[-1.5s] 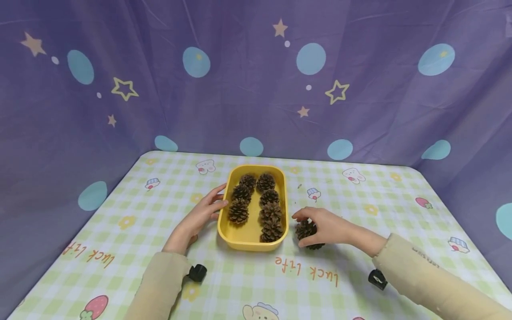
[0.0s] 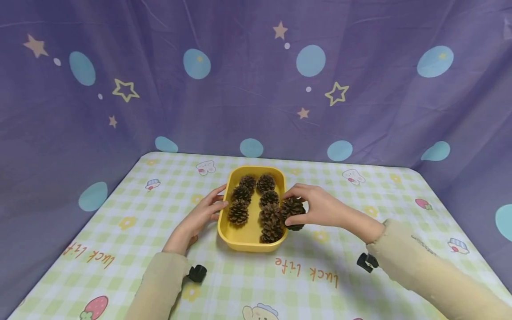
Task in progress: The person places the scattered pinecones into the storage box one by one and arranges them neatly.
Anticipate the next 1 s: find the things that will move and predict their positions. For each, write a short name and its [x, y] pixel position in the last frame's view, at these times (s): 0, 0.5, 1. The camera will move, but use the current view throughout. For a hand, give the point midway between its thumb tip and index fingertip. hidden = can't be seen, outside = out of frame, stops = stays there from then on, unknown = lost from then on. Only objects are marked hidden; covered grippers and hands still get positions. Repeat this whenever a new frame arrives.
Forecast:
brown pinecone: [293, 213] [269, 212] [250, 228]
right hand: [276, 211] [255, 213] [236, 227]

